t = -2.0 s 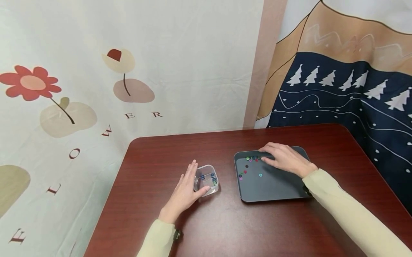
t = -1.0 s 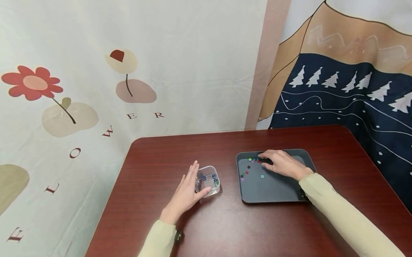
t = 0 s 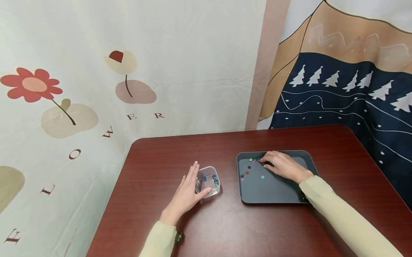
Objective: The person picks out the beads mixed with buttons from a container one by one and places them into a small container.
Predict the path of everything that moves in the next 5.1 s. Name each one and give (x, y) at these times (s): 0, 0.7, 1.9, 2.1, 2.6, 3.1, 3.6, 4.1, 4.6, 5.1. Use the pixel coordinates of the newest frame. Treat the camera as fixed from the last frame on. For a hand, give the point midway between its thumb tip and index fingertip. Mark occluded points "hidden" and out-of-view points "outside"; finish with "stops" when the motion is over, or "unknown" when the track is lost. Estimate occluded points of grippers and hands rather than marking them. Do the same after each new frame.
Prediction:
dark glass bead: (262, 163) (263, 161) (252, 155) (247, 156) (225, 167) (212, 174) (210, 175) hidden hidden hidden
right hand: (257, 165) (258, 163) (246, 159) (241, 160) (219, 169) (206, 177) (203, 178) (204, 179) (217, 177) (234, 171)

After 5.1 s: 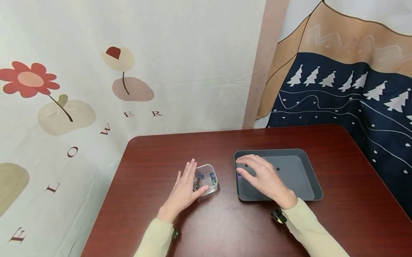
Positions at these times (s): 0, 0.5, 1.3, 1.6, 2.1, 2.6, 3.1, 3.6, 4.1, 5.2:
right hand: (232, 168) (246, 161) (252, 154) (250, 156) (249, 157) (252, 159) (250, 163) (251, 162) (252, 160) (254, 163)

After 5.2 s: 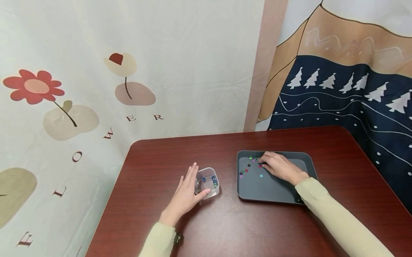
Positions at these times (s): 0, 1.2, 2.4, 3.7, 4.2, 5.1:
blue glass bead: (260, 161) (256, 157) (229, 167) (209, 176) hidden hidden
right hand: (256, 165) (251, 160) (223, 170) (204, 179) (205, 179) (238, 160)

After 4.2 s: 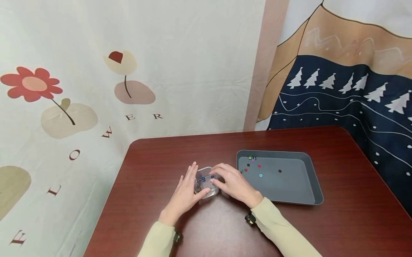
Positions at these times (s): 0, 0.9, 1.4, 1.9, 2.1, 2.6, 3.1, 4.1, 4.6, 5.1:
right hand: (204, 178) (238, 159) (248, 153) (249, 155) (249, 156) (248, 159) (247, 162) (249, 163) stops

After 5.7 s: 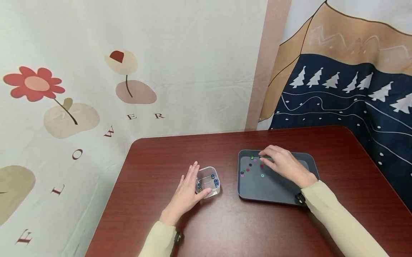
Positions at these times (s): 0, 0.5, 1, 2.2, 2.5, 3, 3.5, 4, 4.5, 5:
dark green glass bead: (261, 156) (256, 159) (251, 163) (218, 171) (214, 172) (211, 174) hidden hidden hidden hidden
right hand: (255, 159) (252, 162) (246, 166) (213, 174) (209, 174) (205, 176) (208, 176) (222, 174) (238, 165) (245, 158)

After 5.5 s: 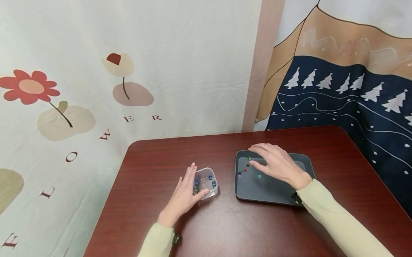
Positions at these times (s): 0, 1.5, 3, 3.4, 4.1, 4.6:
right hand: (244, 158) (242, 167) stops

